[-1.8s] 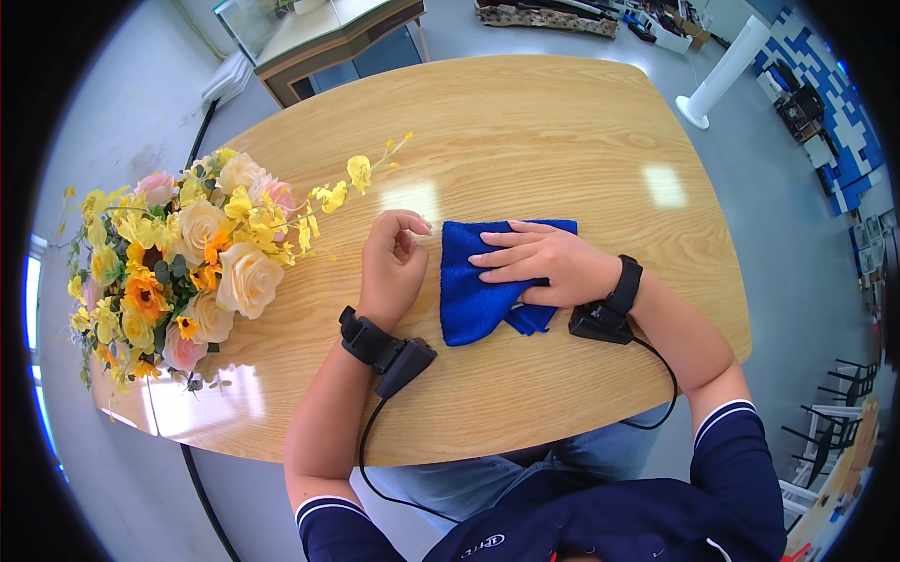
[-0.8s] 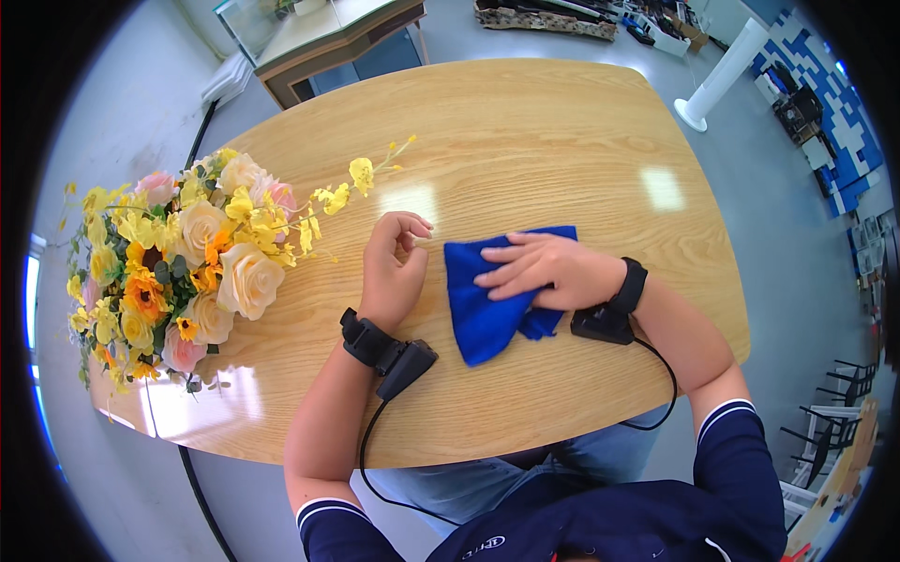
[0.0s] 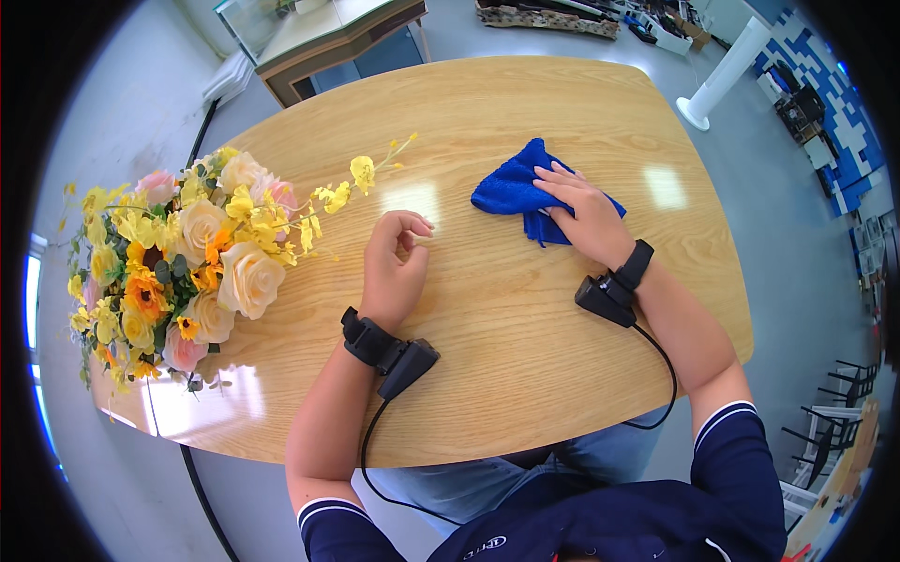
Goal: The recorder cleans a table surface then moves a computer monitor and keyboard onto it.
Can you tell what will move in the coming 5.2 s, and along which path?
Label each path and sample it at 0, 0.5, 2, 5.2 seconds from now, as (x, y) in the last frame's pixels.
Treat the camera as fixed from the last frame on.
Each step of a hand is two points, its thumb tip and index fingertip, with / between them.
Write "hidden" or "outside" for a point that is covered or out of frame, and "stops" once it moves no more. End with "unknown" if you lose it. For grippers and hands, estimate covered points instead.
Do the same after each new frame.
right hand: (553, 206)/(538, 179) (549, 220)/(527, 194) (545, 213)/(531, 189) unknown

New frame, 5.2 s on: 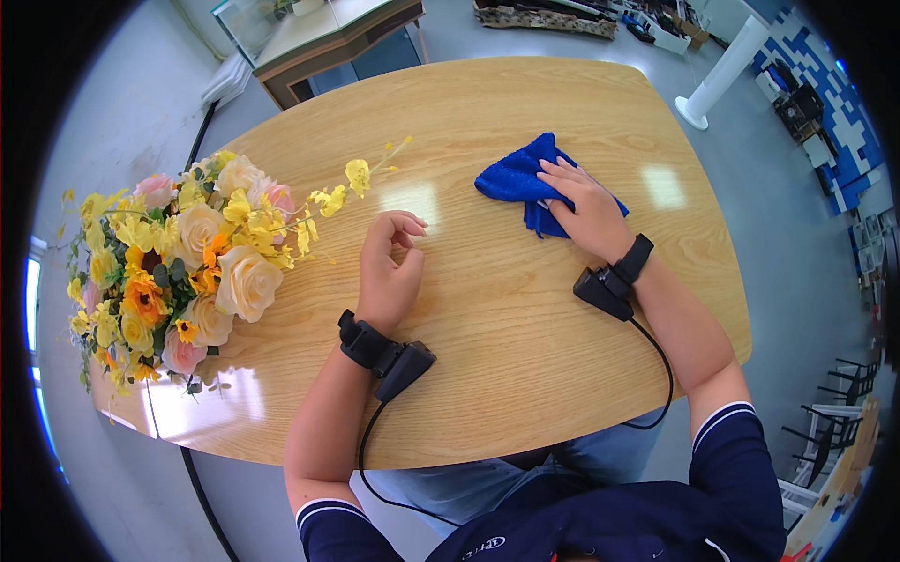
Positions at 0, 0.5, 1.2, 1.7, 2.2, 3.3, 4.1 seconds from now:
blue cleaning cloth: hidden hidden (542, 186) (504, 246) (503, 235) hidden (501, 263)
left hand: (411, 248)/(417, 227) (417, 237)/(418, 225) (428, 239)/(418, 219) (421, 231)/(417, 216) (429, 234)/(420, 216) stops

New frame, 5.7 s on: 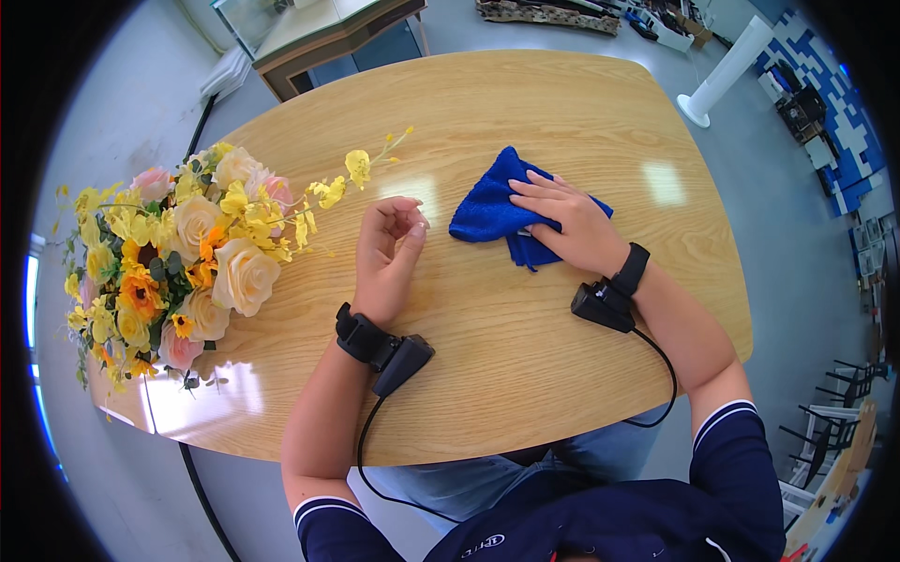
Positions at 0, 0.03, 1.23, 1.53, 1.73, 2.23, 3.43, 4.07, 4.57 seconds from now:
blue cleaning cloth: hidden hidden (519, 202) (532, 190) (532, 191) (503, 240) (512, 216) (518, 208) (529, 195)
left hand: (423, 224)/(415, 202) (423, 224)/(416, 202) (425, 233)/(416, 204) (429, 231)/(418, 203) (427, 231)/(418, 204) (427, 233)/(417, 206) (424, 233)/(418, 205) (428, 233)/(413, 222) (431, 233)/(411, 231)

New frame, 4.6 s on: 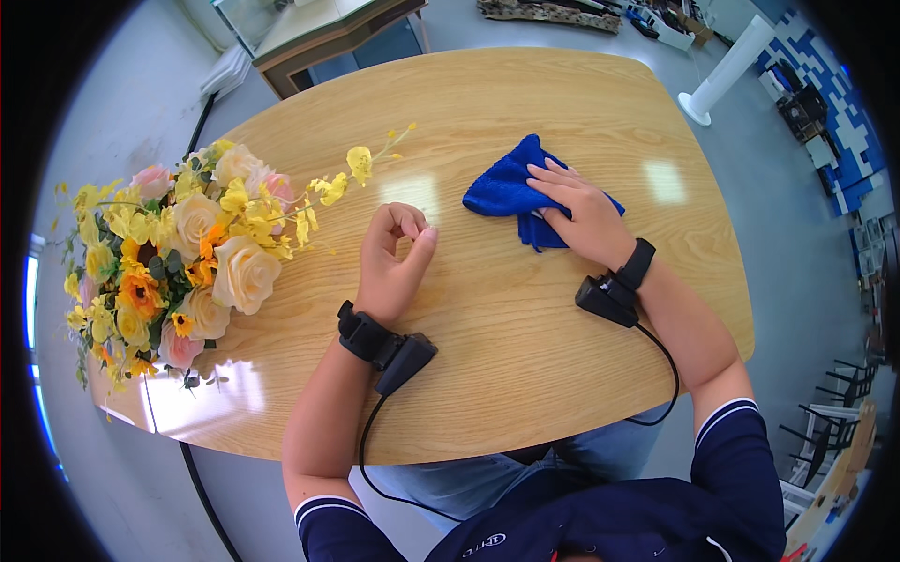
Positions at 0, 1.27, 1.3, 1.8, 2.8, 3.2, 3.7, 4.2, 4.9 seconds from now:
blue cleaning cloth: (532, 192) (553, 174) (553, 174) (491, 295) (507, 227) (479, 288) (495, 204) (476, 250) (508, 183)
left hand: (434, 230)/(414, 228) (433, 223)/(428, 225) (431, 222)/(427, 224) (430, 221)/(426, 222) (425, 214)/(424, 216) (390, 219)/(395, 219) (371, 210)/(376, 210) (387, 215)/(387, 224) (383, 216)/(380, 225)
right hand: (547, 206)/(533, 180) (558, 188)/(554, 159) (557, 189)/(553, 161) (534, 310)/(489, 303) (530, 255)/(508, 222) (489, 321)/(457, 300) (481, 234)/(480, 205) (471, 277)/(465, 250) (495, 208)/(495, 184)

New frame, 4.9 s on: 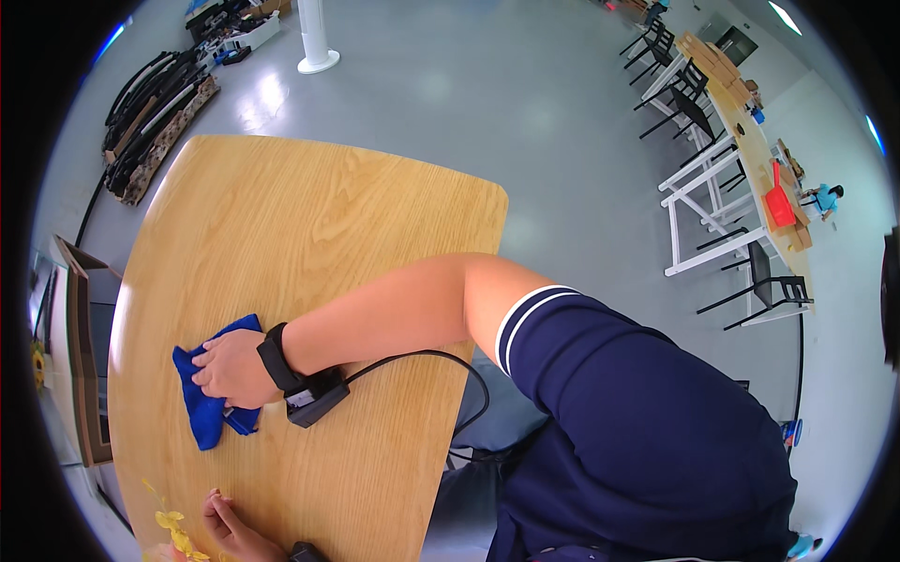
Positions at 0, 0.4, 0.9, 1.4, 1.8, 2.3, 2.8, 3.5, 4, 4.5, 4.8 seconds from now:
blue cleaning cloth: (218, 379) (261, 446) (225, 385) (241, 427) (221, 373) (266, 451) (232, 403) (221, 381) (255, 437) (233, 405) (274, 458)
left hand: (215, 499)/(223, 500) (219, 497)/(224, 494) (223, 494)/(226, 490) (225, 490)/(229, 488) (229, 490)/(232, 488) stops
right hand: (233, 406)/(216, 390) (269, 453)/(255, 457) (243, 407)/(226, 397) (261, 432)/(239, 434) (234, 392)/(218, 378) (288, 449)/(267, 464) (250, 414)/(226, 410) (239, 390)/(215, 378) (278, 432)/(253, 444) (255, 414)/(229, 410) (298, 450)/(279, 466)

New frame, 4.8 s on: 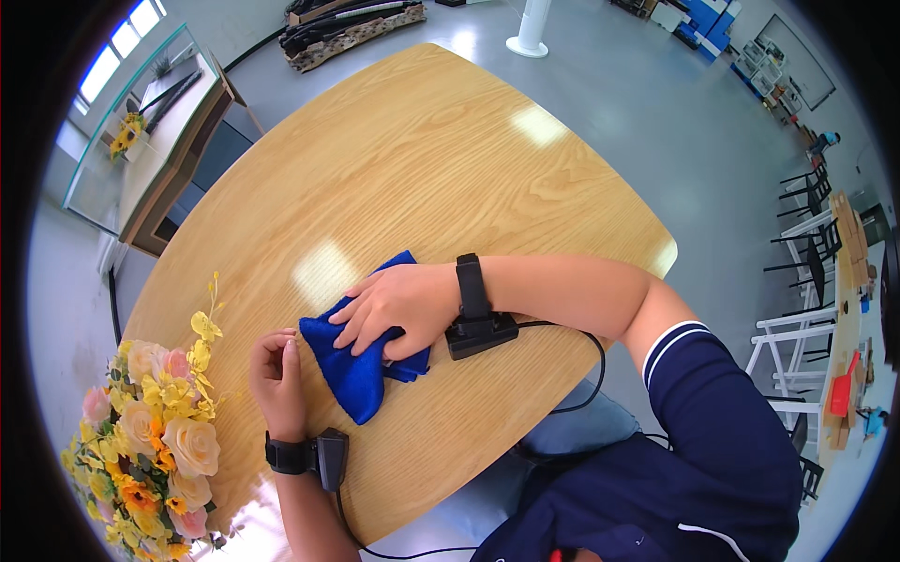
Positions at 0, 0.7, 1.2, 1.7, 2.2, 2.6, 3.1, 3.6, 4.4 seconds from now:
blue cleaning cloth: (363, 341) (357, 304) (356, 262) (364, 316) (361, 245) (370, 360) (364, 230) stops
right hand: (392, 348)/(361, 350) (382, 308)/(353, 305) (374, 270)/(348, 258) (392, 309)/(361, 320) (381, 251)/(352, 238) (406, 353)/(369, 371) (381, 237)/(360, 219) stops

